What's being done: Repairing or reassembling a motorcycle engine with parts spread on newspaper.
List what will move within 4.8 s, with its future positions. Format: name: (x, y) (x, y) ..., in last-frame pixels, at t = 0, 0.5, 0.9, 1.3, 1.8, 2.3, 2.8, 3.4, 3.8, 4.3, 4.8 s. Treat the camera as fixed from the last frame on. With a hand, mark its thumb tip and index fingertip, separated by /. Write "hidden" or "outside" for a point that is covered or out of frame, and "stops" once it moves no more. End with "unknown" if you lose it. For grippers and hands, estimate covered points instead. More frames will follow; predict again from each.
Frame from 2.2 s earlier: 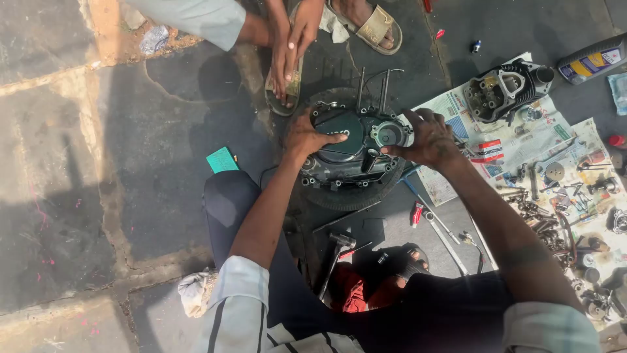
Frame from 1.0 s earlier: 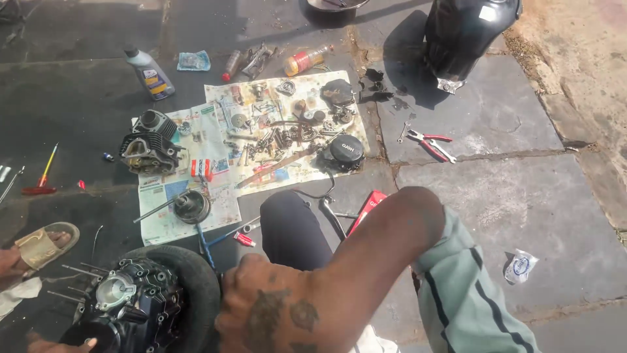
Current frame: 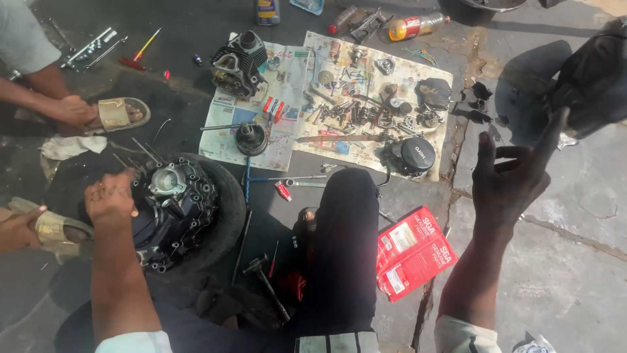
black Hero engine crankcase: (171, 211) (190, 217) (188, 206) (168, 196) (167, 156) stops
left hand: (128, 194)/(131, 180) (146, 223)/(145, 199) (135, 241)/(156, 207) (119, 228)/(138, 205) (273, 163)/(277, 151) (303, 189)/(305, 180) (312, 167)/(313, 160) (320, 147)/(320, 140) (327, 104)/(325, 100) (329, 102)/(328, 97) (332, 102)/(332, 94)
right hand: (473, 150)/(544, 126) (477, 168)/(518, 151) (506, 161)/(522, 149) (447, 166)/(461, 154) (402, 216)/(399, 215) (404, 234)/(402, 236) (389, 231)/(386, 236) (383, 169)/(375, 169) (368, 96)/(368, 96) (372, 100)/(373, 97) (353, 97)/(346, 92)

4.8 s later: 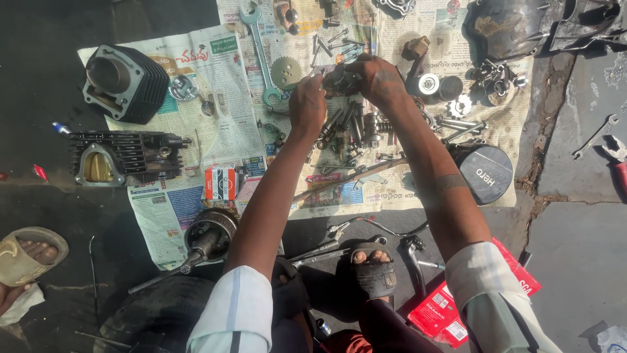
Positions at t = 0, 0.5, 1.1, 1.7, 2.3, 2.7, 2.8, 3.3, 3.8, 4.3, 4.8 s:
bunch of silver bolts: (335, 47) (335, 47) (335, 47) (335, 74) (331, 75) (331, 72) (332, 74) (340, 74) (347, 97) (356, 124) (346, 275)
left hand: (324, 91)/(320, 76) (318, 71)/(318, 69) (306, 66)/(299, 48) (322, 67)/(329, 59) (327, 95)/(326, 59) (326, 87)/(332, 58) (326, 88)/(332, 57) (329, 87)/(332, 61) (377, 86)/(373, 76) (362, 102)/(378, 107) (345, 245)/(361, 254)
right hand: (359, 79)/(345, 71) (354, 82)/(348, 80) (357, 74)/(354, 69) (353, 91)/(339, 65) (345, 79)/(343, 74) (343, 80)/(348, 80) (345, 81)/(346, 74) (339, 84)/(340, 79) (355, 93)/(351, 84) (347, 131)/(347, 116) (360, 285)/(352, 271)

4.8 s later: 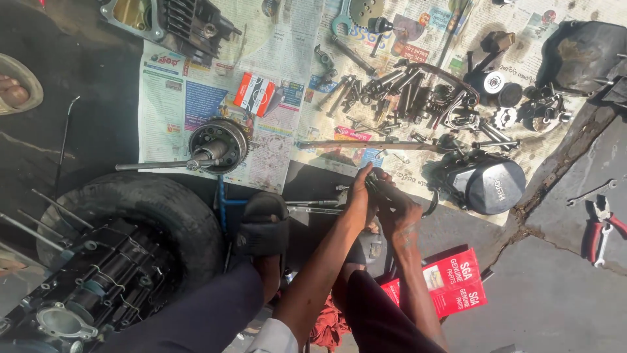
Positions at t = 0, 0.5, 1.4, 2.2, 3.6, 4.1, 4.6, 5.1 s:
bunch of silver bolts: (373, 183) (357, 198) hidden hidden (360, 206) (363, 206) (360, 199) (314, 286)
long brown chain guide strip: (367, 145) (367, 145) (367, 145) (367, 145) (375, 166) (360, 174) (368, 174) (368, 174)
left hand: (367, 165)/(379, 178) (353, 181)/(364, 191) (349, 191)/(360, 197) (351, 192)/(362, 195) (356, 187)/(366, 200) (360, 187)/(369, 199) (356, 182)/(363, 193) (343, 240)/(351, 225)
right hand: (380, 198)/(378, 182) (361, 209)/(364, 199) (359, 212)/(357, 201) (361, 206)/(364, 195) (411, 166)/(413, 157) (403, 179)/(405, 169) (397, 135)/(400, 128) (399, 201)/(390, 188)

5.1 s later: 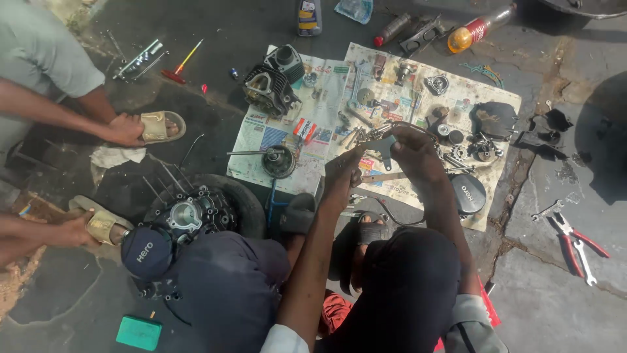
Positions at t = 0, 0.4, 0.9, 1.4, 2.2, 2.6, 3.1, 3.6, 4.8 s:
black Hero engine crankcase: (178, 233) (178, 233) (178, 233) (178, 233) (114, 127) (121, 124) (139, 118) (160, 121) (131, 121)
bunch of silver bolts: (327, 183) (256, 135) (118, 172) (63, 136) hidden hidden hidden hidden hidden
flat silver metal bracket: (381, 149) (313, 97) (176, 133) (154, 101) (232, 80) hidden hidden hidden (171, 69)
left hand: (358, 152)/(363, 155) (280, 110)/(293, 118) (110, 141)/(143, 146) (76, 121)/(85, 135) (120, 125)/(98, 116) (126, 131)/(104, 113) (129, 131)/(106, 112) (153, 133)/(130, 110) (156, 130)/(128, 103)
right hand: (396, 145)/(393, 134) (315, 104)/(303, 65) (163, 125)/(169, 108) (143, 92)/(147, 80) (215, 52)/(229, 70) (164, 30)/(196, 47) (146, 42)/(165, 51) (180, 52)/(182, 58) (175, 67)/(165, 56)

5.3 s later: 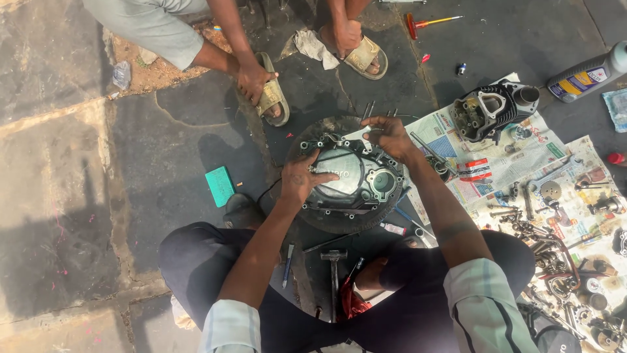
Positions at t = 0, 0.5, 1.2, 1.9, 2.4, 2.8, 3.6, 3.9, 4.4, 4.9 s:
bunch of silver bolts: hidden hidden hidden hidden hidden (338, 179) (323, 206) (323, 206) (311, 189) (264, 161)
flat silver metal bracket: (359, 135) (363, 137) (383, 140) (382, 146) (378, 147) (390, 128) (344, 182) (324, 206) (310, 184) (256, 159)
left hand: (337, 182)/(316, 152) (339, 181)/(315, 151) (339, 181)/(316, 152) (341, 180)/(317, 153) (330, 145)/(335, 156) (319, 156)/(349, 158) (319, 191)/(335, 192) (318, 191)/(330, 192) (296, 173)/(314, 172) (241, 146)/(263, 133)
right hand: (362, 138)/(360, 127) (368, 139)/(366, 127) (388, 142)/(386, 131) (388, 148)/(384, 138) (385, 149)/(383, 139) (394, 134)/(393, 121) (333, 200)/(329, 187) (325, 200)/(322, 188) (318, 177)/(310, 168) (317, 132)/(321, 128)

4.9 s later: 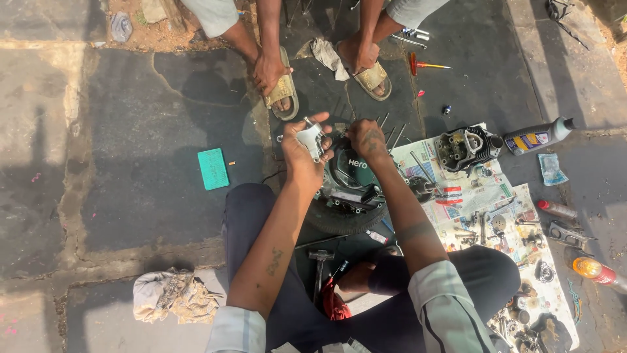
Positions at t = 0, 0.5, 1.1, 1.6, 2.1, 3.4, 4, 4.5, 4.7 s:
bunch of silver bolts: (317, 143) (323, 153) (311, 164) (317, 156) (320, 146) (320, 144) (324, 145) (324, 146) (328, 150)
flat silver metal bracket: (310, 139) (315, 150) (308, 160) (311, 151) (307, 147) (308, 145) (310, 143) (310, 148) (316, 150)
left hand: (300, 121)/(325, 115) (306, 126)/(344, 126) (306, 139)/(332, 153) (305, 133)/(335, 133) (295, 133)/(331, 118) (299, 133)/(323, 117) (300, 134)/(332, 114) (299, 138)/(337, 116) (305, 136)/(329, 132)
right hand: (346, 133)/(350, 130) (344, 128)/(353, 120) (319, 142)/(312, 136) (344, 130)/(347, 125) (354, 114)/(356, 113) (359, 127)/(360, 122) (354, 128)/(358, 125) (345, 110)/(348, 107) (330, 132)/(323, 118)

